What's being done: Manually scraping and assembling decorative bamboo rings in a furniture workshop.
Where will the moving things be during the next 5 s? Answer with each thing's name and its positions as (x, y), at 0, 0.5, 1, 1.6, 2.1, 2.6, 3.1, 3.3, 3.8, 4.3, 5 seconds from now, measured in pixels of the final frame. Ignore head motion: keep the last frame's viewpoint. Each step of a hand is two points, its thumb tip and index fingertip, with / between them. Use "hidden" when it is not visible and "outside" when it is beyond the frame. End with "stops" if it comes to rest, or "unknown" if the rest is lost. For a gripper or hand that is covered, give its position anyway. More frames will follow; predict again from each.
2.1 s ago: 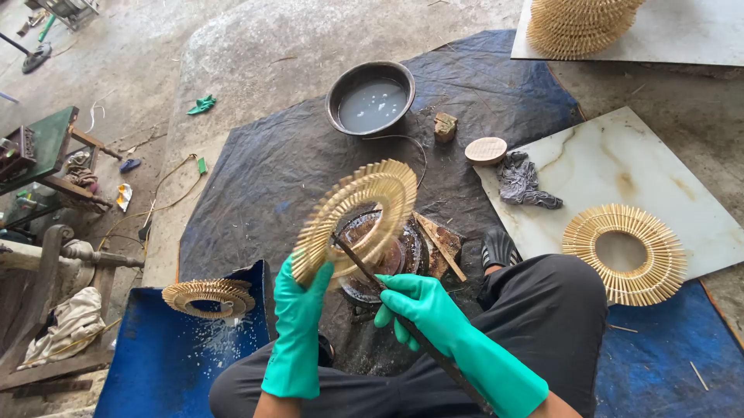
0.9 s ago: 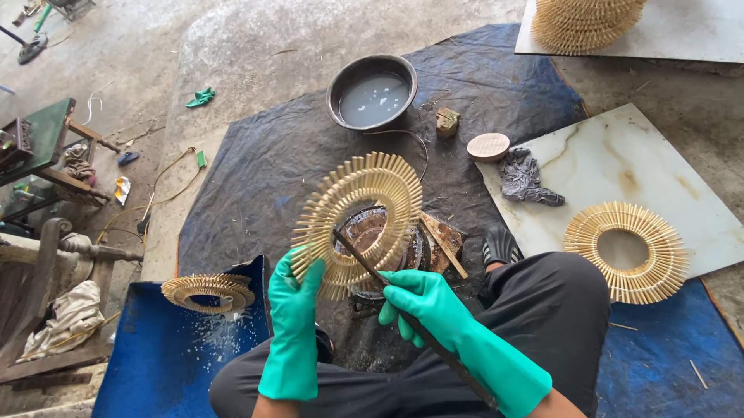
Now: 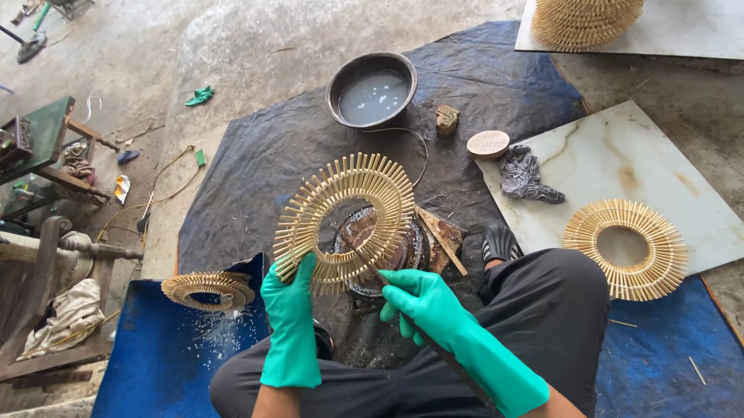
spoked bamboo ring: (344, 223) (345, 226) (351, 227) (358, 226) (346, 226) (352, 226) (339, 228) (344, 228) (359, 231) (348, 232) (359, 231)
long dark metal scraper blade: (424, 333) (418, 317) (417, 327) (417, 323) (413, 325) (413, 324) (412, 317) (426, 338) (414, 327) (415, 331) (413, 325)
left hand: (309, 259)/(303, 248) (310, 265)/(304, 256) (312, 264)/(306, 255) (314, 265)/(307, 252) (306, 266)/(299, 255) (310, 265)/(304, 253) (303, 266)/(298, 257) (305, 267)/(298, 259) (321, 271)/(306, 255) (307, 271)/(300, 261) (316, 273)/(308, 257)
right hand: (387, 291)/(377, 275) (392, 281)/(383, 267) (388, 298)/(377, 282) (387, 295)/(377, 289) (382, 301)/(370, 290) (383, 293)/(377, 285) (391, 282)/(384, 268) (384, 300)/(374, 288) (384, 290)/(372, 282) (383, 306)/(372, 294) (384, 292)/(374, 283)

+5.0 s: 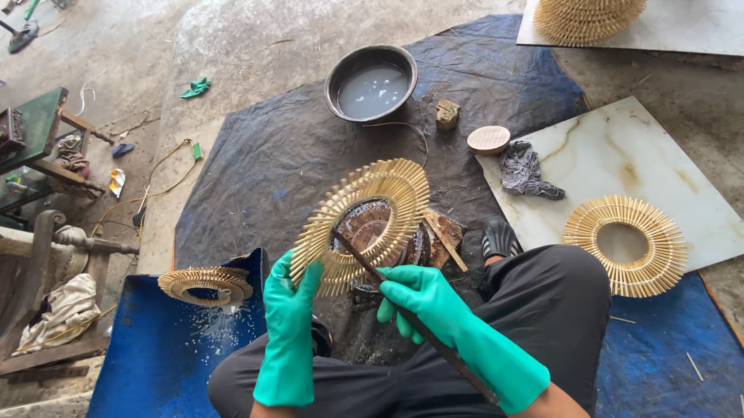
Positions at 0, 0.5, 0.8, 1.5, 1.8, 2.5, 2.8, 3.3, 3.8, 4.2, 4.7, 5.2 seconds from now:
spoked bamboo ring: (360, 225) (339, 222) (345, 222) (340, 226) (342, 223) (345, 227) (349, 230) (355, 231) (342, 224) (338, 223) (348, 233) (342, 225)
long dark metal scraper blade: (414, 319) (418, 340) (410, 326) (422, 329) (423, 329) (414, 317) (416, 332) (419, 325) (425, 331) (419, 338) (416, 323) (417, 332)
right hand: (385, 286)/(375, 277) (378, 293)/(369, 278) (378, 300)/(365, 288) (390, 288)/(380, 272) (391, 291)/(380, 277) (391, 286)/(383, 268) (383, 306)/(372, 295) (388, 285)/(374, 274) (390, 292)/(378, 276) (386, 283)/(379, 267) (386, 290)/(374, 276) (387, 290)/(379, 272)

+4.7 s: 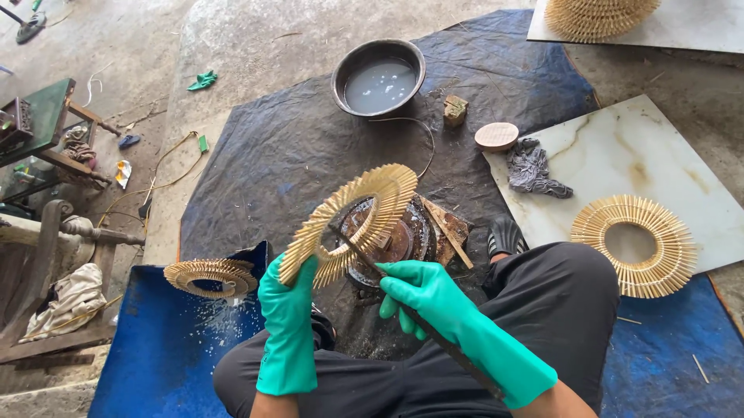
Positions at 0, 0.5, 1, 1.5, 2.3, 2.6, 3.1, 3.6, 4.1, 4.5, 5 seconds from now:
spoked bamboo ring: (349, 225) (343, 217) (339, 222) (348, 222) (343, 224) (337, 226) (384, 245) (379, 241) (375, 240) stops
long dark metal scraper blade: (416, 316) (416, 326) (419, 317) (415, 322) (412, 313) (434, 325) (449, 239) (419, 217) (419, 225) (423, 226) (426, 227)
left hand: (312, 261)/(304, 250) (308, 258)/(299, 246) (306, 262)/(299, 250) (311, 261)/(303, 249) (310, 265)/(301, 252) (304, 266)/(294, 254) (363, 290)/(367, 269) (347, 258)/(333, 250) (382, 250)/(366, 222) (396, 257)/(393, 218) (394, 261)/(373, 220)
right hand: (386, 283)/(375, 268) (387, 283)/(380, 265) (395, 281)/(386, 264) (388, 288)/(376, 272) (390, 281)/(382, 267) (402, 284)/(390, 265) (437, 228)/(441, 233) (421, 227)/(432, 230) (417, 227)/(428, 229) (417, 227)/(427, 231) (422, 238)/(444, 236)

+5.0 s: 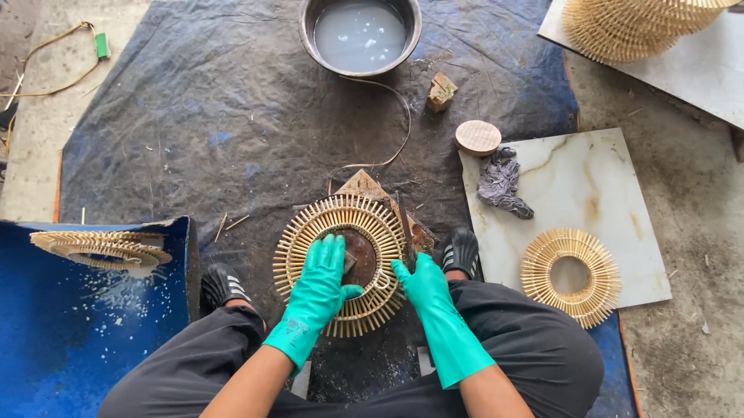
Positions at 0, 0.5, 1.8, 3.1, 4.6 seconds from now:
long dark metal scraper blade: (412, 267) (431, 265) (382, 191) stops
left hand: (363, 293)/(346, 238) (310, 283)/(293, 259) (332, 248)/(325, 244) (334, 279)/(311, 246) (325, 250)/(317, 228)
right hand: (395, 262)/(416, 259) (425, 256)/(438, 255) (344, 231)/(365, 233) (342, 219)/(369, 223) (332, 223)/(356, 217)

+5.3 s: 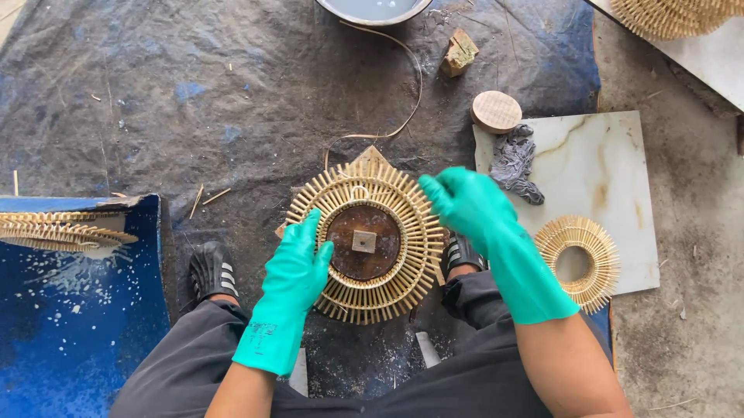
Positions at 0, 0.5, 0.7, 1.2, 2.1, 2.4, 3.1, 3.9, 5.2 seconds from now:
spoked bamboo ring: (364, 244) (357, 243) (343, 245) (379, 259) (351, 242) (340, 238) (345, 242) (347, 246) (338, 244)
round turntable with square peg: (364, 242) (348, 242) (348, 242) (348, 242) (348, 242) (348, 242) (348, 242) (348, 242) hidden
left hand: (329, 244)/(314, 210) (347, 267)/(327, 227) (375, 347)/(377, 279) (288, 303)/(305, 272) (312, 255)/(284, 217) (372, 282)/(367, 205) (369, 272)/(339, 205) (358, 258)/(342, 220) (273, 230)/(269, 225)
right hand: (423, 180)/(434, 184) (403, 195)/(414, 196) (433, 184)/(443, 185) (482, 218)/(486, 199) (408, 213)/(418, 213) (406, 216)/(419, 213) (406, 216)/(419, 214) (435, 224)/(453, 221) (400, 208)/(403, 209)

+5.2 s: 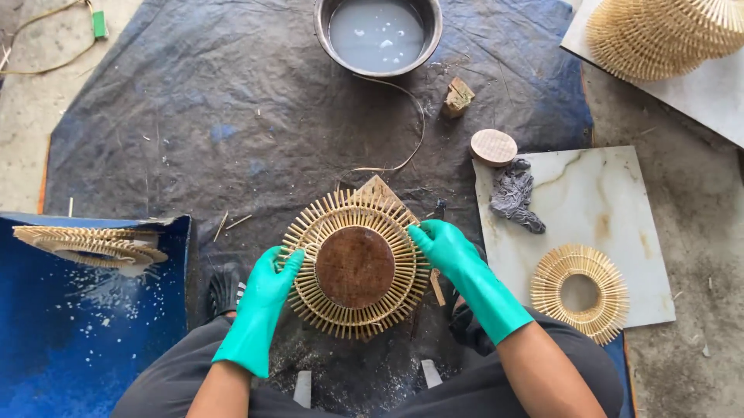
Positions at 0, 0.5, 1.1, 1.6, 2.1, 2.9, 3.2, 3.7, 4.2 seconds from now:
long dark metal scraper blade: hidden (426, 273) (479, 295) (453, 374) (451, 365) (458, 350) (456, 351) (457, 365) (453, 369)
left hand: (297, 251)/(293, 249) (372, 287)/(335, 244) (369, 284)/(332, 241) (372, 285)/(335, 241) (371, 286)/(339, 237) (347, 286)/(360, 249) (359, 279)/(349, 235) (375, 282)/(361, 230) (368, 285)/(373, 233)
right hand: (410, 231)/(415, 233) (424, 265)/(437, 266) (477, 285)/(468, 265) (451, 336)/(443, 313) (448, 333)/(440, 315) (456, 327)/(449, 303) (451, 324)/(445, 299) (453, 333)/(444, 313) (449, 335)/(442, 314)

